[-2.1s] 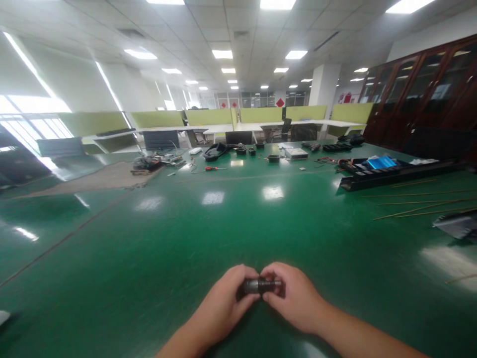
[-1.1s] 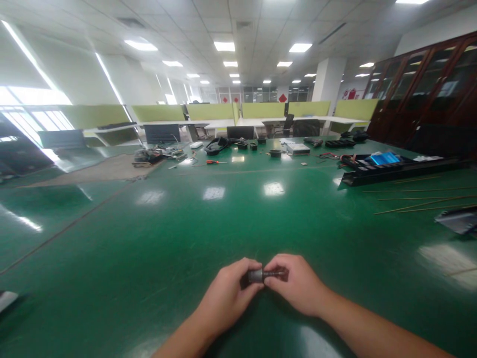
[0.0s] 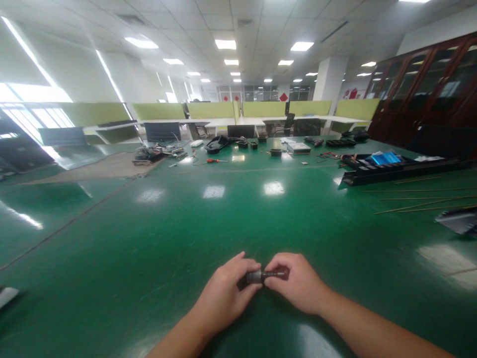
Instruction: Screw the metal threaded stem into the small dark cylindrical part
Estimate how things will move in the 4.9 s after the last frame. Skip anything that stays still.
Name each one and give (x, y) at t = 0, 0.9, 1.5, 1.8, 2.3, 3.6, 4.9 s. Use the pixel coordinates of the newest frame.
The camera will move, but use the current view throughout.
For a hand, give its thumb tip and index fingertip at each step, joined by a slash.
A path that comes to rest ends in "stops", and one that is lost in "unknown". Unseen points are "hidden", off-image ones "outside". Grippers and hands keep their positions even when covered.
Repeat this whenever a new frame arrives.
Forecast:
dark cylindrical part with threaded metal stem: (260, 276) (258, 276) (256, 275) (256, 274) (255, 273) (252, 270) (249, 268)
left hand: (258, 284)/(262, 272) (255, 284)/(260, 272) (254, 283)/(258, 269) (253, 283)/(258, 268) (252, 282)/(256, 267) (250, 278)/(254, 264) (248, 276)/(251, 263)
right hand: (267, 281)/(265, 279) (267, 282)/(265, 280) (267, 279)/(265, 280) (266, 278)/(265, 279) (266, 276)/(265, 277) (269, 273)/(268, 274) (271, 269)/(270, 270)

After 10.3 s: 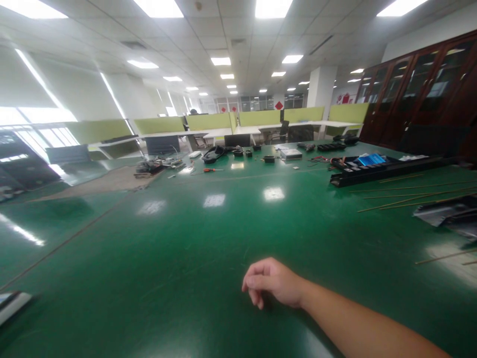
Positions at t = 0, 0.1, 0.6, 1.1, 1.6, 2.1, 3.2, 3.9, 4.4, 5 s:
dark cylindrical part with threaded metal stem: hidden hidden hidden (164, 281) (237, 258) (243, 265) (247, 271) stops
right hand: (245, 283)/(246, 292) (245, 283)/(246, 292) (244, 285)/(246, 293) (244, 289)/(247, 289) (259, 274)/(254, 248) (259, 277)/(252, 256) (257, 277)/(252, 274) (255, 273)/(251, 275) stops

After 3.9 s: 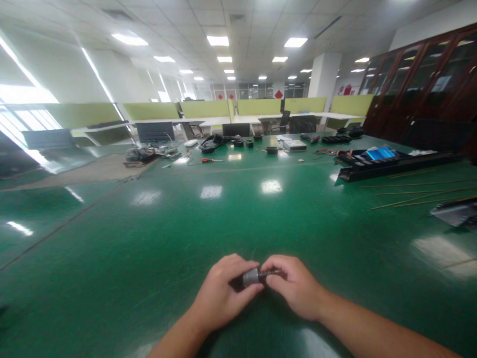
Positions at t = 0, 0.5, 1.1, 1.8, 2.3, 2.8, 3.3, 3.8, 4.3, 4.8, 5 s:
dark cylindrical part with threaded metal stem: (256, 276) (256, 275) (255, 275) (254, 275) (254, 274) (254, 273) (253, 272) (251, 271) stops
left hand: (261, 285)/(262, 272) (261, 284)/(262, 272) (261, 283)/(262, 272) (259, 282)/(260, 270) (258, 281)/(260, 269) (256, 281)/(258, 268) (256, 279)/(258, 265) (253, 279)/(255, 264) (253, 277)/(254, 263) stops
right hand: (267, 279)/(262, 281) (266, 280)/(263, 282) (264, 278)/(263, 283) (265, 278)/(264, 282) (264, 278)/(264, 280) (264, 277)/(264, 279) (263, 277)/(264, 278) (265, 274)/(265, 274) stops

